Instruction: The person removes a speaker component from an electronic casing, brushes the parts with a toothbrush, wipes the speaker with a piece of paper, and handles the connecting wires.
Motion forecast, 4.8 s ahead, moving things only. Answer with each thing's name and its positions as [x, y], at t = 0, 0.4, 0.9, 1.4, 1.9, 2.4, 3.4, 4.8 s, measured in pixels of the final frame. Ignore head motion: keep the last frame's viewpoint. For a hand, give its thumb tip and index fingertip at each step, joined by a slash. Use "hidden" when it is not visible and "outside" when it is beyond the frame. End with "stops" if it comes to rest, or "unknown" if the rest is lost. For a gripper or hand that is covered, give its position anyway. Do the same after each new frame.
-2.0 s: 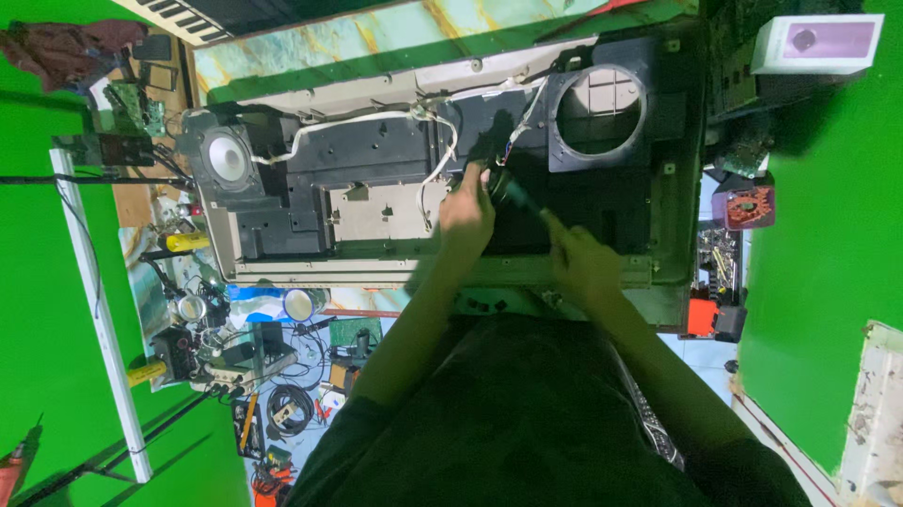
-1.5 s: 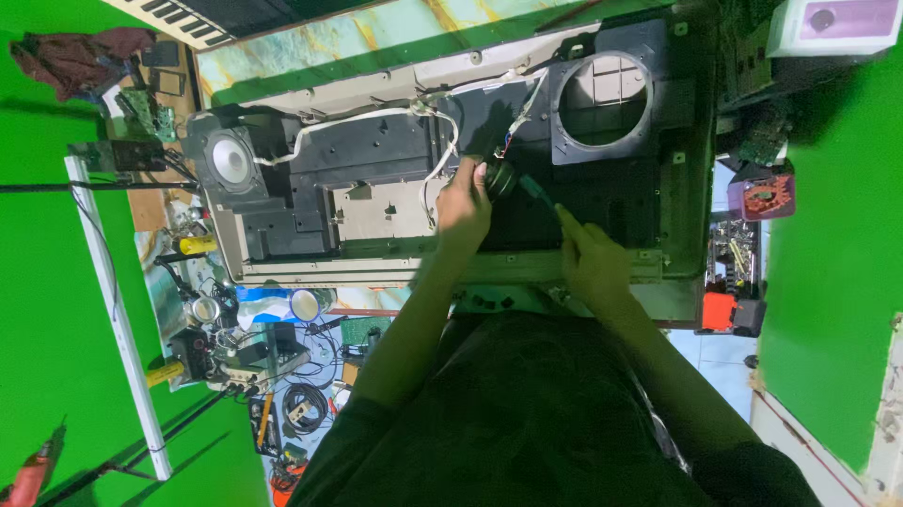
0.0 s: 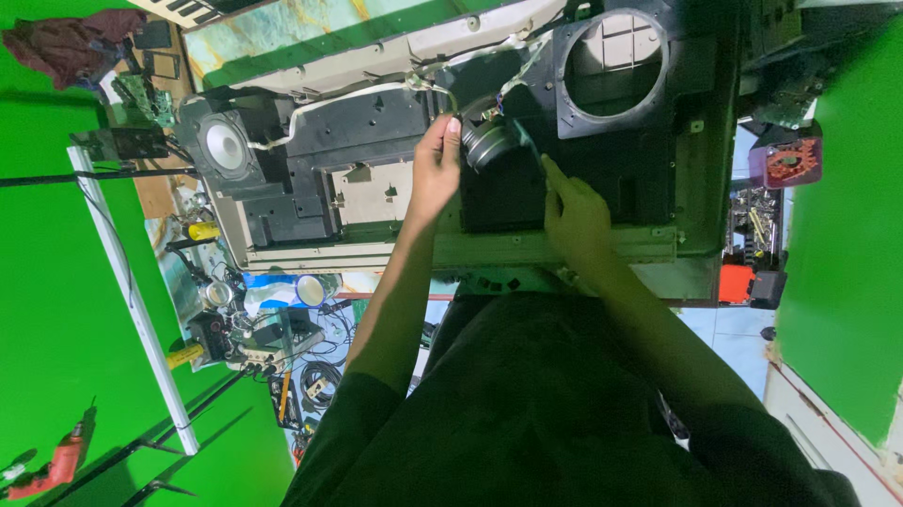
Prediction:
round black speaker with metal magnet: [484, 138] [481, 133] [484, 135] [480, 134] [487, 134] [499, 131] [521, 106] [511, 121]
teal toothbrush: [532, 148] [524, 145] [530, 150] [514, 151] [502, 146] [515, 165] [526, 151] [534, 152]
left hand: [457, 123]/[469, 127] [453, 117]/[466, 122] [451, 117]/[465, 120] [452, 115]/[466, 115] [469, 112]/[474, 118] [484, 93]/[484, 95] [504, 72]/[499, 52] [493, 106]/[491, 108]
right hand: [548, 191]/[544, 151] [544, 196]/[539, 152] [541, 193]/[537, 153] [539, 209]/[528, 166] [534, 200]/[520, 157] [552, 199]/[536, 172] [568, 175]/[544, 149] [574, 176]/[558, 153]

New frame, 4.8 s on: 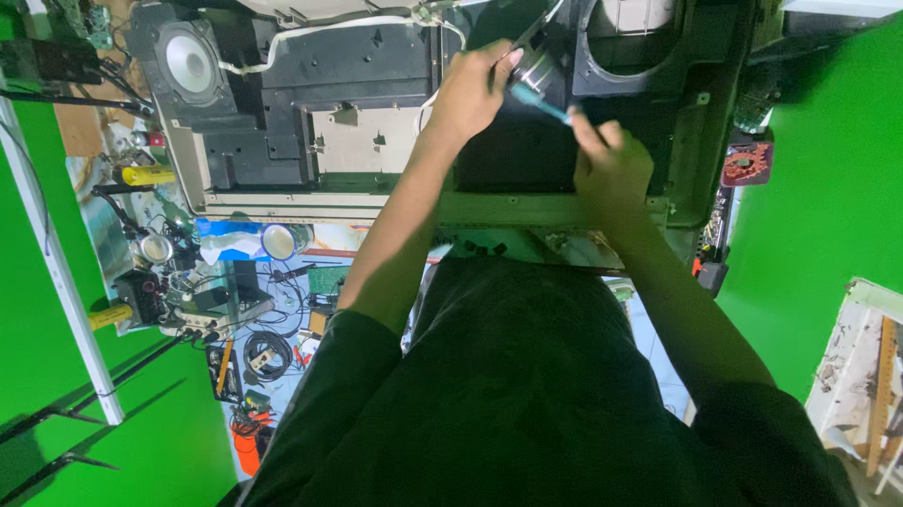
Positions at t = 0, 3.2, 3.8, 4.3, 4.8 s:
round black speaker with metal magnet: [531, 73] hidden [496, 85] [496, 68] [502, 68]
teal toothbrush: [549, 110] [577, 103] [549, 107] [526, 97] [527, 96]
right hand: [586, 139]/[574, 113] [627, 137]/[616, 111] [557, 145]/[555, 106] [562, 149]/[553, 111] [558, 143]/[546, 107]

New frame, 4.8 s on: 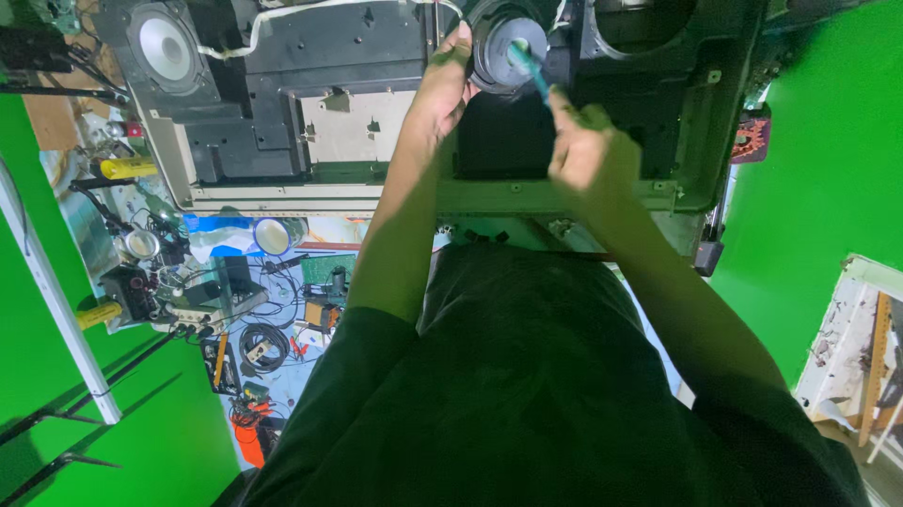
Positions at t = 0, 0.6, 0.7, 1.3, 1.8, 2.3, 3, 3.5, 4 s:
round black speaker with metal magnet: [508, 49] [500, 51] [498, 52] [494, 49] [497, 46] [503, 42] [512, 39] [523, 34] [538, 47]
teal toothbrush: [538, 77] [524, 77] [530, 82] [572, 69] [544, 64] [543, 51] [558, 61] [595, 43] [592, 28]
left hand: [463, 31]/[482, 26] [456, 31]/[477, 27] [454, 29]/[477, 26] [452, 30]/[473, 31] [457, 44]/[475, 36] [471, 50]/[497, 40] [463, 41]/[487, 24] [468, 11]/[495, 4] [497, 13]/[523, 8]
right hand: [569, 127]/[558, 89] [556, 140]/[540, 90] [572, 134]/[550, 102] [596, 127]/[586, 85] [558, 146]/[560, 88] [533, 144]/[555, 78] [566, 149]/[570, 81] [625, 82]/[609, 47] [637, 47]/[612, 43]

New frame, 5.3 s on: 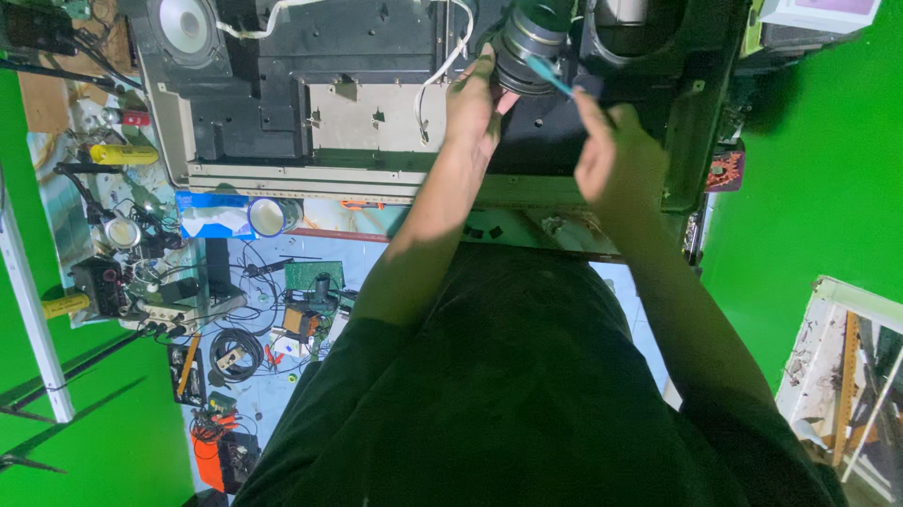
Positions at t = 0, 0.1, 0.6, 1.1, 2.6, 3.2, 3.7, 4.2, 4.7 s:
round black speaker with metal magnet: [531, 49] [525, 48] [528, 49] [530, 45] [512, 51] [515, 68] [526, 66] [506, 62] [489, 59]
teal toothbrush: [556, 82] [608, 72] [534, 92] [536, 95] [592, 73] [545, 46] [556, 48] [545, 77] [552, 104]
left hand: [486, 55]/[498, 50] [481, 59]/[493, 51] [483, 59]/[501, 55] [483, 61]/[500, 56] [470, 76]/[490, 68] [482, 80]/[503, 85] [487, 65]/[508, 73] [466, 75]/[489, 72] [453, 82]/[472, 69]
right hand: [599, 139]/[587, 87] [624, 138]/[620, 88] [573, 146]/[558, 99] [574, 149]/[561, 104] [605, 132]/[602, 86] [590, 80]/[575, 44] [592, 106]/[576, 65] [584, 143]/[568, 92] [567, 149]/[567, 102]

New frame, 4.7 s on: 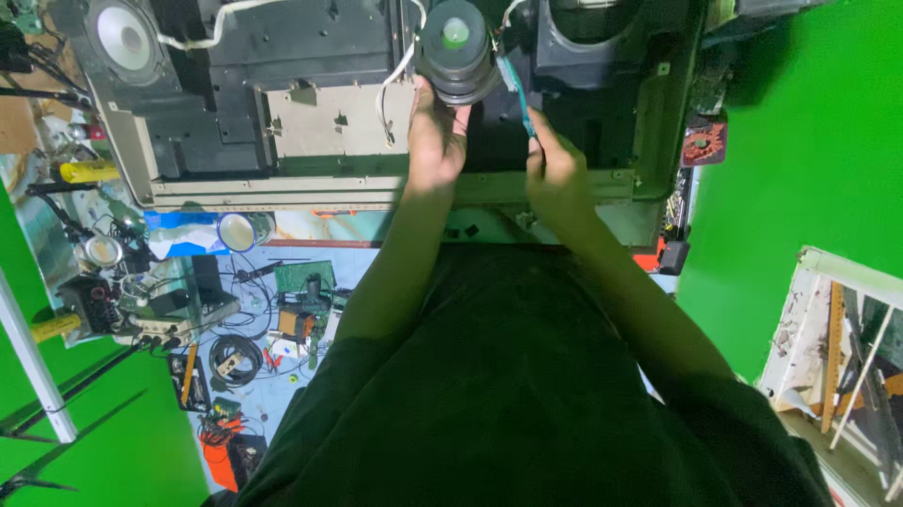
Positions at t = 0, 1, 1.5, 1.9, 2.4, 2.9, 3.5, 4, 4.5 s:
round black speaker with metal magnet: [456, 54] [459, 55] [473, 51] [478, 41] [483, 41] [487, 36] [473, 44] [470, 39] [484, 57]
teal toothbrush: [521, 101] [513, 102] [525, 92] [525, 86] [525, 88] [518, 88] [517, 93] [524, 86] [552, 100]
left hand: [421, 80]/[439, 65] [444, 83]/[455, 75] [460, 85]/[469, 79] [464, 76]/[468, 84] [463, 69]/[486, 66] [463, 61]/[487, 60] [458, 72]/[477, 66] [458, 70]/[475, 61] [441, 81]/[465, 71]
right hand: [540, 146]/[535, 99] [545, 156]/[534, 109] [556, 146]/[548, 101] [559, 141]/[551, 93] [558, 140]/[547, 91] [554, 135]/[543, 90] [552, 137]/[540, 96] [557, 134]/[547, 90] [576, 144]/[570, 105]

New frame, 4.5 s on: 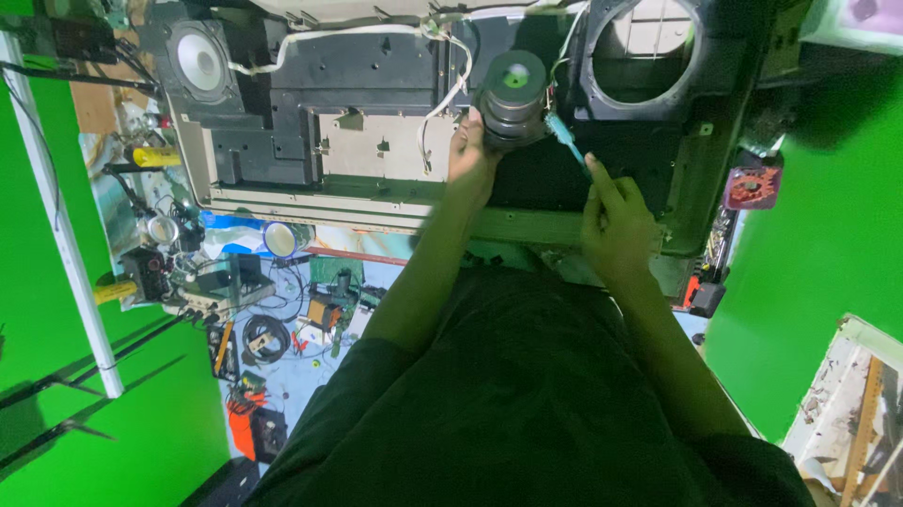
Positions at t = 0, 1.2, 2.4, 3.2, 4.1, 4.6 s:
round black speaker with metal magnet: [514, 99] [530, 99] [513, 74] stops
teal toothbrush: [573, 148] [560, 162] [507, 201] [311, 289] [319, 238] [349, 230]
left hand: [472, 114]/[496, 106] [507, 144]/[529, 141] [421, 220]/[419, 216] [215, 318]/[217, 311] [236, 263]/[235, 259] [248, 234]/[249, 221]
right hand: [594, 190]/[590, 155] [575, 191]/[577, 182] [529, 240]/[528, 228] [325, 305]/[321, 294] [333, 249]/[330, 238] [352, 240]/[355, 225]

